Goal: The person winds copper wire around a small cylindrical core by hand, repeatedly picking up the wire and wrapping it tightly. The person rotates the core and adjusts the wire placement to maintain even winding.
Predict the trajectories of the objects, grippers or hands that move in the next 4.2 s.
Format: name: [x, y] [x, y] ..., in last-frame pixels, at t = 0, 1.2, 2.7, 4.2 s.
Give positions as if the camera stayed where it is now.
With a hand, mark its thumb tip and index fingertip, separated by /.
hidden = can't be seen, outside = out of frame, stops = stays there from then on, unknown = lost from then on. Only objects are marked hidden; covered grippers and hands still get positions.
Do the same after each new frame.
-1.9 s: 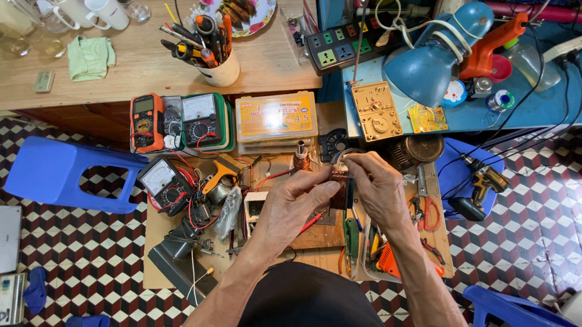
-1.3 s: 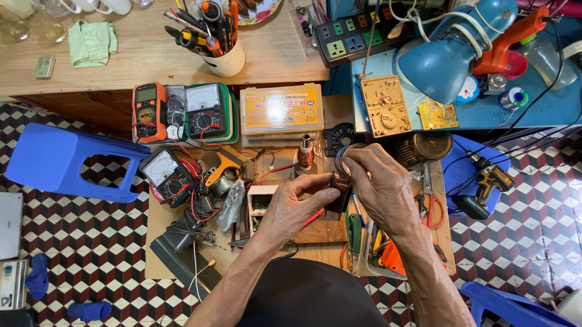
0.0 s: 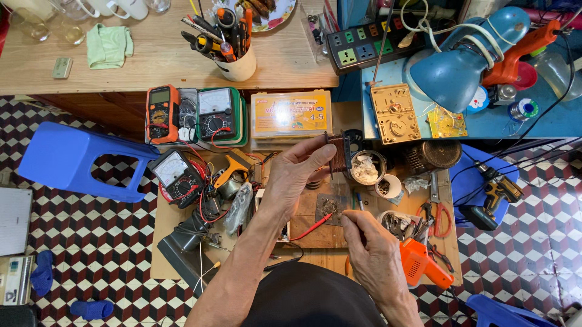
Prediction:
black bobbin with copper winding: [337, 154] [339, 212] [337, 208] [340, 180]
thin copper wire: [338, 200] [344, 171] [345, 181] [341, 202]
left hand: [329, 152]/[329, 139] [331, 208]/[339, 196] [330, 206]/[331, 193] [329, 179]/[331, 165]
right hand: [346, 222]/[345, 215] [348, 157]/[349, 152] [351, 172]/[352, 166] [344, 214]/[347, 210]

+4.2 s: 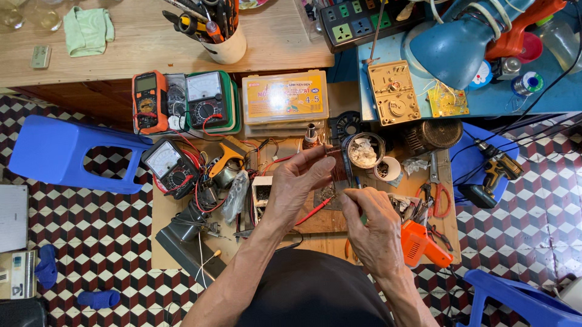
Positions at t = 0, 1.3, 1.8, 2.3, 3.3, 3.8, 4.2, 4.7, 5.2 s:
black bobbin with copper winding: [338, 165] [333, 178] [320, 198] [311, 195] [321, 185] [323, 172] [327, 168] [290, 133] [314, 147]
thin copper wire: [339, 188] [343, 193] [331, 189] [324, 187] [330, 194] [331, 182] [331, 183] [325, 173] [345, 188]
left hand: [326, 164]/[328, 150] [320, 165]/[334, 170] [311, 189]/[324, 184] [308, 199]/[317, 185] [326, 204]/[332, 160] [325, 177]/[326, 147] [324, 174]/[327, 165] [295, 140]/[294, 133] [315, 154]/[315, 142]
right hand: [343, 200]/[346, 195] [343, 197]/[341, 191] [336, 194]/[334, 184] [331, 189]/[325, 192] [332, 196]/[332, 182] [339, 185]/[335, 175] [339, 182]/[335, 174] [338, 184]/[331, 183] [359, 203]/[359, 194]

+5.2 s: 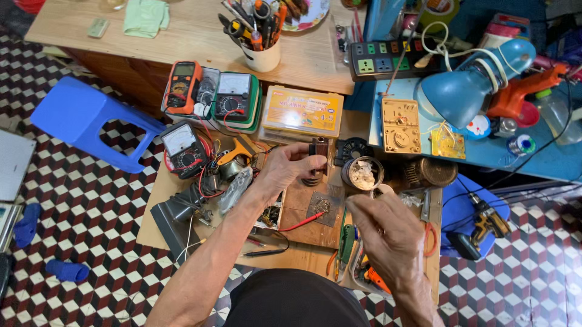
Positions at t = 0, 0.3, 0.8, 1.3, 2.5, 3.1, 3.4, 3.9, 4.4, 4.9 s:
black bobbin with copper winding: [319, 154] [326, 185] [337, 191] [338, 190] [339, 163] [341, 166] [333, 165] [331, 189] stops
thin copper wire: [341, 192] [345, 164] [355, 150] [354, 149] [338, 188] [341, 190] [340, 189] [344, 167] stops
left hand: [319, 161]/[321, 152] [323, 183]/[333, 179] [335, 192]/[344, 187] [337, 190]/[344, 187] [336, 161]/[343, 162] [340, 167]/[343, 165] [336, 171]/[331, 161] [333, 188]/[337, 182] [331, 191]/[334, 181] [333, 187]/[339, 180]
right hand: [351, 208]/[353, 199] [353, 166]/[357, 154] [362, 143]/[368, 138] [362, 140]/[365, 137] [343, 196]/[342, 192] [344, 199]/[343, 195] [345, 200]/[343, 197] [349, 165]/[352, 158] [349, 163]/[351, 157] [348, 170]/[348, 167]

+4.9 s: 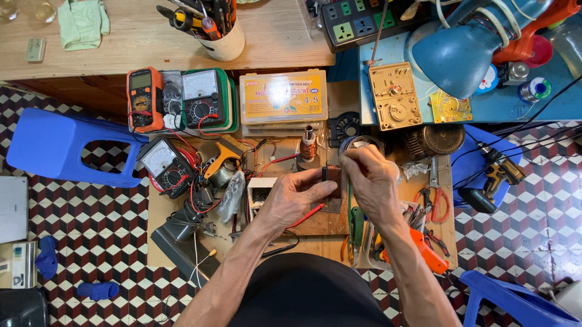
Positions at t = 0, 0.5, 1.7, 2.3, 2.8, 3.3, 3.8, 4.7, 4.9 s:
black bobbin with copper winding: [332, 183] [330, 155] [312, 140] [334, 200] [335, 202] [314, 153] [319, 154] [329, 187] [329, 190]
thin copper wire: [341, 159] [337, 181] [337, 195] [363, 137] [358, 139] [334, 188] [341, 187] [341, 169] [341, 163]
left hand: [331, 187]/[337, 173] [330, 154]/[338, 152] [322, 146]/[311, 133] [334, 205]/[333, 189] [335, 210]/[334, 192] [314, 152]/[317, 156] [316, 150]/[319, 156] [330, 193]/[330, 178] [330, 197]/[329, 180]
right hand: [344, 161]/[344, 156] [342, 193]/[343, 188] [352, 214]/[347, 214] [374, 115]/[377, 114] [366, 122]/[368, 122] [341, 197]/[341, 192] [348, 200]/[348, 195] [347, 167]/[347, 158] [347, 161]/[348, 154]

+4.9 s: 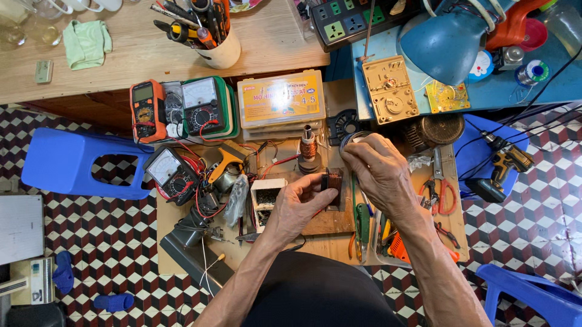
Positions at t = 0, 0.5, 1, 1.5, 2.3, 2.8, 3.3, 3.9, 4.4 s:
black bobbin with copper winding: [331, 187] [332, 189] [335, 192] [336, 192] [325, 162] [324, 164] [326, 163] [315, 215] [314, 227]
thin copper wire: [340, 159] [342, 159] [344, 163] [344, 164] [339, 185] [337, 186] [339, 187] [328, 205] [326, 212]
left hand: [332, 193]/[331, 177] [332, 195]/[331, 177] [335, 199]/[336, 181] [336, 199]/[337, 180] [324, 162]/[326, 160] [323, 163]/[326, 163] [332, 164]/[325, 155] [318, 224]/[314, 204] [316, 239]/[312, 224]
right hand: [346, 156]/[347, 149] [346, 156]/[347, 153] [349, 157]/[349, 152] [347, 160]/[349, 158] [344, 193]/[345, 191] [341, 194]/[342, 192] [346, 197]/[344, 195] [335, 213]/[336, 210] [334, 217]/[333, 214]

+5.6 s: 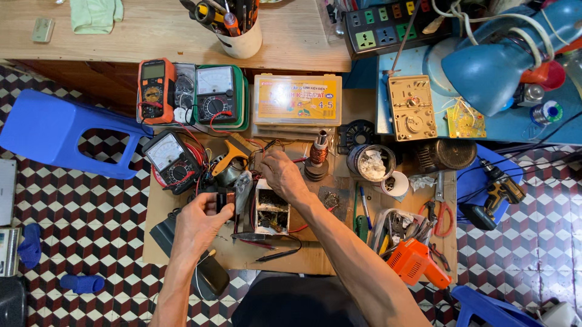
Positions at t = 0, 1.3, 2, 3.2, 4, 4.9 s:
black bobbin with copper winding: [226, 203] [285, 219] [334, 218] [344, 169] [354, 164] [341, 189]
thin copper wire: [256, 173] [329, 190] [361, 155] [353, 188] [360, 193] [360, 181]
left hand: [233, 206]/[222, 199] [285, 231]/[287, 212] [336, 229]/[336, 209] [345, 173]/[350, 161] [357, 170]/[357, 156] [346, 196]/[341, 180]
right hand: [253, 160]/[254, 156] [345, 189]/[344, 181] [372, 142]/[374, 136] [355, 197]/[353, 190] [363, 206]/[363, 201] [368, 187]/[369, 181]

